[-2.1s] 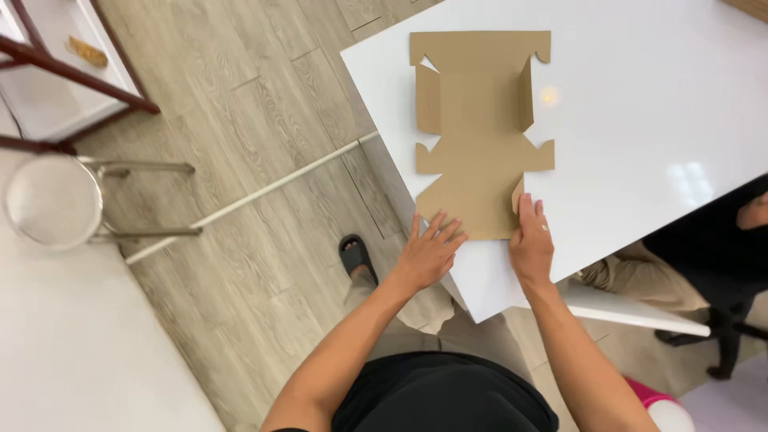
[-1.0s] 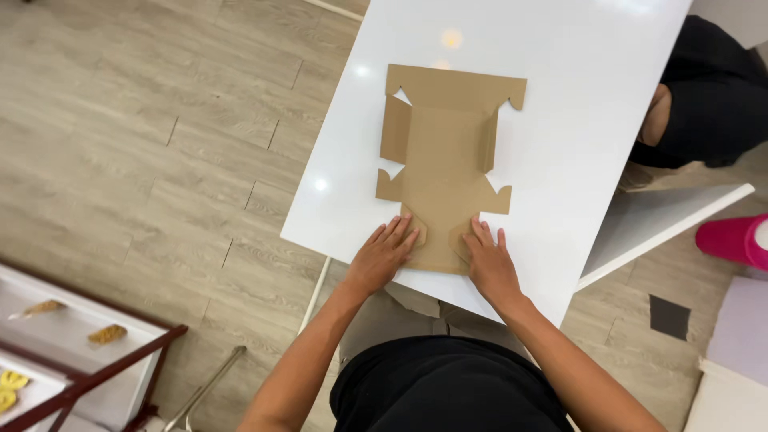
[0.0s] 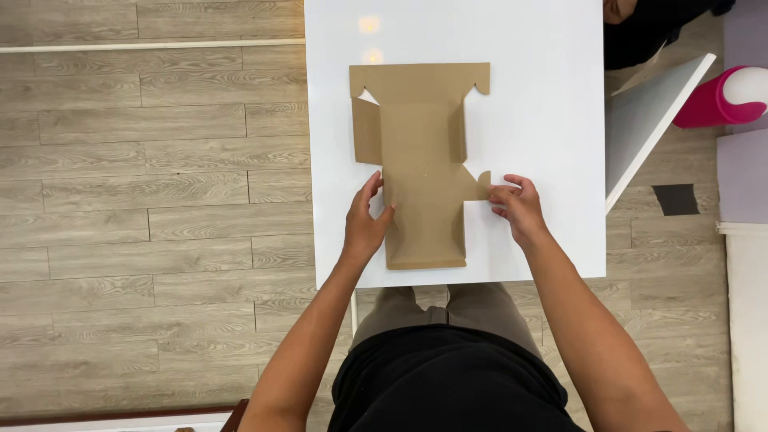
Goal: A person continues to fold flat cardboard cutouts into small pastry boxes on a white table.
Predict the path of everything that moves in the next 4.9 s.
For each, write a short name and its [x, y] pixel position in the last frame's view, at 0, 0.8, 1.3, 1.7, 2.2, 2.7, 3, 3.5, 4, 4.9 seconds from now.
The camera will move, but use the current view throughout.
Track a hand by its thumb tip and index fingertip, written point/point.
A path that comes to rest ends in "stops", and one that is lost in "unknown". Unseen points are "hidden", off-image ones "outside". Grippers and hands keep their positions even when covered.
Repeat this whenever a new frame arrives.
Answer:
brown cardboard pastry box cutout: [422, 166] [466, 161] [444, 165] [430, 165] [429, 168] [431, 169] [429, 195] [429, 192] [433, 184] [416, 188]
left hand: [396, 204]/[375, 171] [417, 193]/[421, 186] [388, 206]/[391, 198] [412, 217]/[406, 197] [425, 219]/[410, 203] [420, 266]/[420, 215] [389, 303]/[413, 244] [398, 251]/[406, 245] [404, 207]/[387, 200] [409, 231]/[420, 196]
right hand: [485, 187]/[507, 177] [507, 194]/[542, 191] [490, 200]/[505, 190] [461, 210]/[472, 186] [458, 221]/[464, 190] [459, 236]/[461, 200] [486, 297]/[459, 235] [487, 258]/[464, 244] [468, 221]/[477, 208] [468, 221]/[477, 190]

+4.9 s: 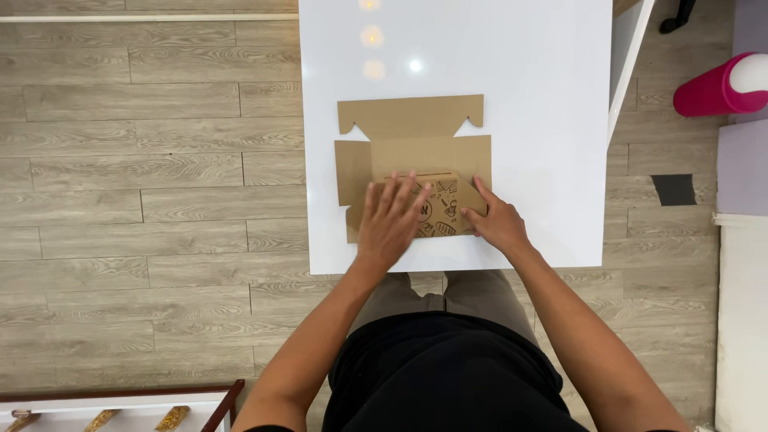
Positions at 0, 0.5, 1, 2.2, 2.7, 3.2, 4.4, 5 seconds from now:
brown cardboard pastry box cutout: [415, 174] [417, 174] [422, 185] [448, 206] [449, 177] [445, 164] [435, 171] [433, 175]
left hand: [406, 218]/[419, 182] [424, 217]/[424, 187] [398, 240]/[377, 201] [388, 236]/[386, 244] [385, 197]/[390, 203] [406, 201]/[396, 203] [444, 213]/[453, 182] [441, 213]/[442, 184]
right hand: [467, 209]/[477, 178] [423, 209]/[430, 176] [460, 222]/[478, 189] [605, 226]/[524, 200] [485, 238]/[485, 227] [478, 213]/[487, 206] [469, 209]/[495, 186] [438, 219]/[448, 187]

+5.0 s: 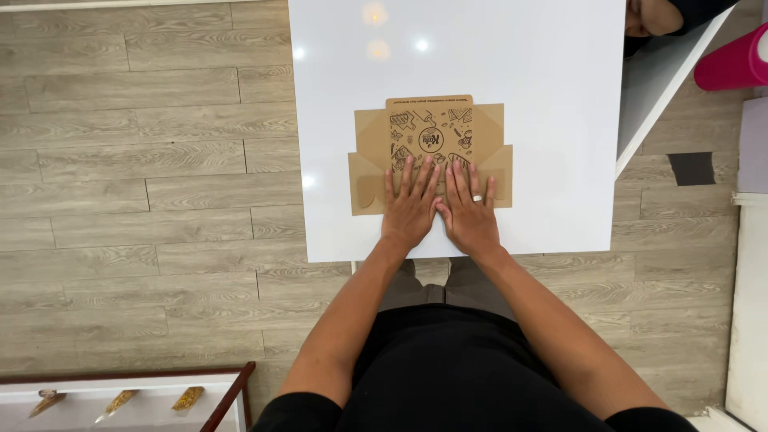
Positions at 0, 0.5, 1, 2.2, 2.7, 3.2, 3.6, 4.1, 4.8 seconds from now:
brown cardboard pastry box cutout: [431, 158] [430, 162] [438, 173] [399, 163] [415, 167] [456, 183] [466, 168] [462, 151] [457, 114]
left hand: [440, 198]/[440, 168] [392, 223]/[367, 179] [368, 146]/[343, 90] [401, 224]/[387, 173] [415, 249]/[424, 241] [390, 225]/[403, 225] [410, 192]/[423, 185] [375, 205]/[339, 183] [385, 213]/[391, 183]
right hand: [436, 205]/[447, 171] [488, 171]/[516, 145] [427, 283]/[403, 267] [456, 247]/[431, 223] [436, 255]/[434, 225] [428, 211]/[420, 191] [447, 191]/[438, 170] [490, 224]/[514, 217] [484, 214]/[515, 196]

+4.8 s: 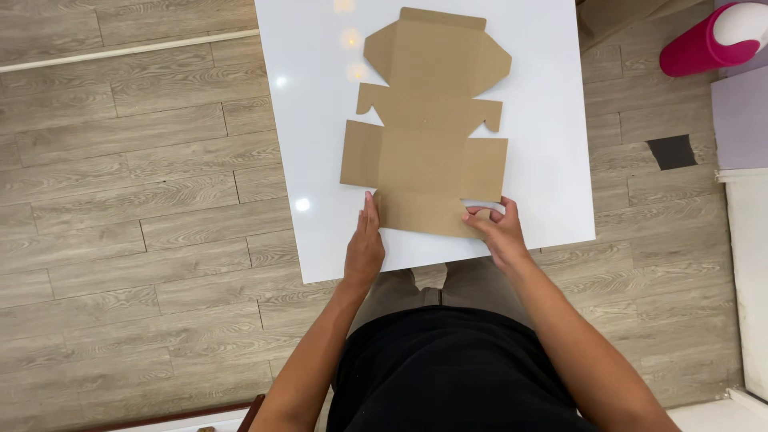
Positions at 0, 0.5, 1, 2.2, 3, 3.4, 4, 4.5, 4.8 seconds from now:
brown cardboard pastry box cutout: [427, 126] [417, 101] [418, 99] [419, 97] [422, 139] [429, 139] [411, 139] [400, 141] [395, 137]
left hand: [371, 229]/[373, 199] [396, 216]/[401, 186] [395, 214]/[404, 185] [403, 215]/[393, 187] [388, 197]/[352, 172] [398, 206]/[391, 196] [385, 218]/[387, 206] [403, 224]/[390, 209] [405, 218]/[395, 201]
right hand: [466, 218]/[494, 198] [465, 210]/[463, 174] [438, 216]/[440, 179] [447, 213]/[454, 180] [482, 192]/[499, 172] [457, 207]/[453, 191] [431, 239]/[432, 222] [438, 216]/[434, 210] [456, 202]/[449, 203]

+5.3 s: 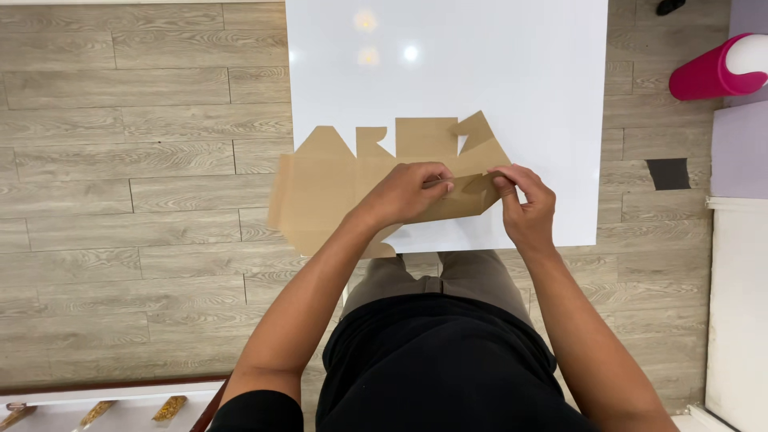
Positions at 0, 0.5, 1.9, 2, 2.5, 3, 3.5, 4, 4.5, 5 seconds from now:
brown cardboard pastry box cutout: [386, 186] [386, 178] [380, 176] [378, 177] [382, 113] [362, 151] [363, 145] [410, 159] [438, 202] [441, 199]
left hand: [449, 187]/[448, 193] [444, 186]/[447, 187] [442, 188]/[445, 187] [441, 188]/[445, 186] [413, 167]/[420, 160] [426, 170]/[435, 163] [438, 178]/[444, 170] [471, 186]/[478, 167] [466, 159]/[473, 158] [456, 166]/[473, 162]
right hand: [496, 176]/[490, 172] [475, 180]/[477, 175] [473, 179]/[477, 175] [472, 179]/[474, 175] [458, 197]/[454, 197] [457, 165]/[460, 163] [440, 180]/[437, 179] [503, 158]/[498, 153] [541, 146]/[540, 136] [525, 157]/[521, 153]

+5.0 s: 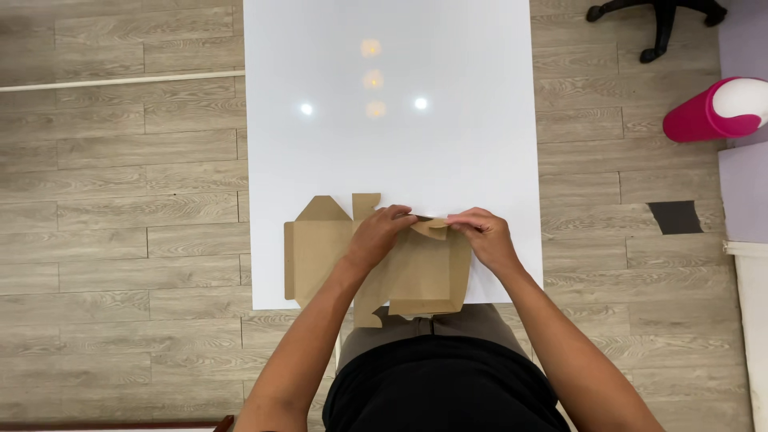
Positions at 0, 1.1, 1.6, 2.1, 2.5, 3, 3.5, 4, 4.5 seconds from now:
brown cardboard pastry box cutout: [378, 258] [351, 252] [345, 228] [529, 171] [620, 186] [514, 189] [501, 205] [523, 251] [486, 250]
left hand: [398, 226]/[414, 222] [407, 235]/[406, 235] [420, 234]/[423, 235] [446, 235]/[421, 200] [593, 262]/[552, 223] [498, 295]/[457, 253] [522, 295]/[452, 268] [529, 312]/[487, 292] [500, 315]/[452, 293]
right hand: [451, 220]/[445, 216] [420, 244]/[417, 236] [415, 249]/[413, 228] [593, 232]/[585, 221] [698, 242]/[651, 223] [622, 232]/[590, 206] [612, 214]/[567, 196] [596, 217]/[556, 191] [559, 175]/[526, 179]

